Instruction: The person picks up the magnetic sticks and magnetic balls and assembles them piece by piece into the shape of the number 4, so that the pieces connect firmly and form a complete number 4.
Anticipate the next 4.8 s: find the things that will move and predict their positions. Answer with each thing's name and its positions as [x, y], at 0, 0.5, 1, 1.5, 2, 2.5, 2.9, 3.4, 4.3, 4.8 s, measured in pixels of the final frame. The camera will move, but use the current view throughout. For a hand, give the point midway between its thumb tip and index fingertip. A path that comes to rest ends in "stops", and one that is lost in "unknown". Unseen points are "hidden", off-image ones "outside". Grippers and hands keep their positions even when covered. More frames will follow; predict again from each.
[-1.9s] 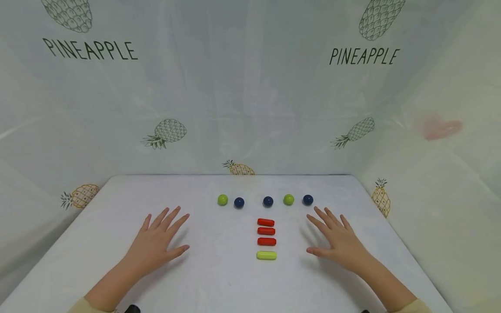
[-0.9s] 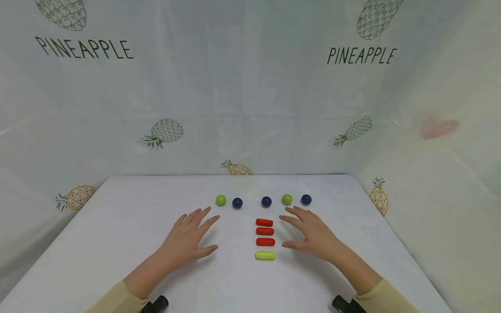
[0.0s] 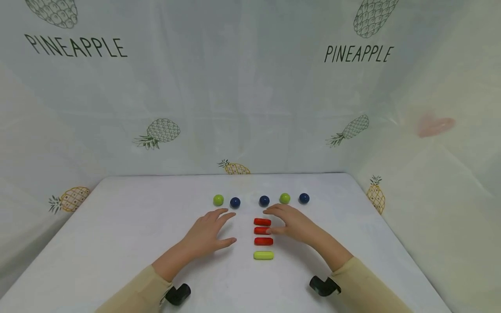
red magnetic stick: [262, 222] [262, 222] [262, 222] [262, 222] [260, 219] [251, 218] [243, 219] [232, 222] [219, 223] [217, 223]
left hand: [235, 230] [240, 225] [245, 226] [244, 225] [243, 223] [233, 217] [225, 213] [216, 208] [206, 206] unknown
right hand: [267, 226] [262, 223] [259, 225] [259, 227] [255, 223] [247, 219] [239, 219] [228, 220] [217, 220] [215, 221]

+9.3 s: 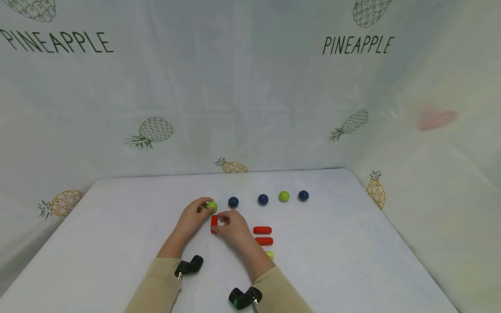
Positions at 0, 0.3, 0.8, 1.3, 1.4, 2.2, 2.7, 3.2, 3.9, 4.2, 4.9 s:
right hand: [214, 225] [214, 226] [214, 226] [214, 226] [214, 225] [214, 225] [220, 215] [227, 205] stops

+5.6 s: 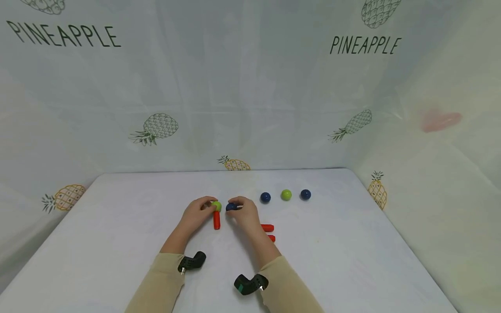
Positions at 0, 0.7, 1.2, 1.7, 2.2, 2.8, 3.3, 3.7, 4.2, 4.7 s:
red magnetic stick: [217, 220] [217, 220] [217, 220] [216, 219] [216, 219] [216, 218] [217, 218] [219, 214] [220, 212] [221, 211]
dark blue magnetic ball: [232, 208] [228, 215] [226, 219] [224, 225] [221, 231] [219, 231] [218, 231] [219, 227] stops
right hand: [228, 209] [224, 218] [221, 223] [220, 229] [218, 234] [218, 235] [218, 235] [218, 231] [219, 228] [219, 226]

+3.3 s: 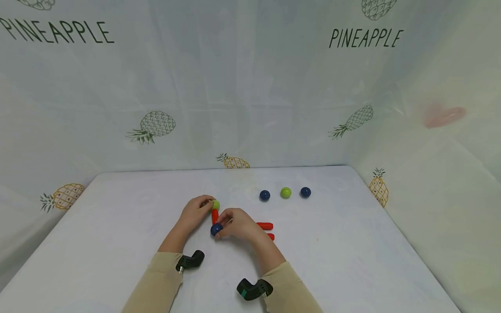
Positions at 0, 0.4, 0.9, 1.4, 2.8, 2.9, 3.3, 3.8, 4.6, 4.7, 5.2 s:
left hand: [214, 204] [214, 202] [214, 201] [214, 201] [219, 220] stops
right hand: [216, 233] [217, 230] [217, 227] [218, 225] [249, 214] [251, 215] [258, 218] [264, 223] [264, 229] stops

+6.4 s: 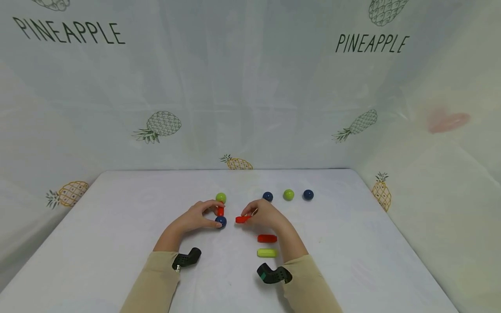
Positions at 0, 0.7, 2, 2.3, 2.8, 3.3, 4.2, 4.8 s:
right hand: [243, 223] [234, 224] [233, 223] [233, 222] [243, 210] [260, 198] [281, 192] [285, 193]

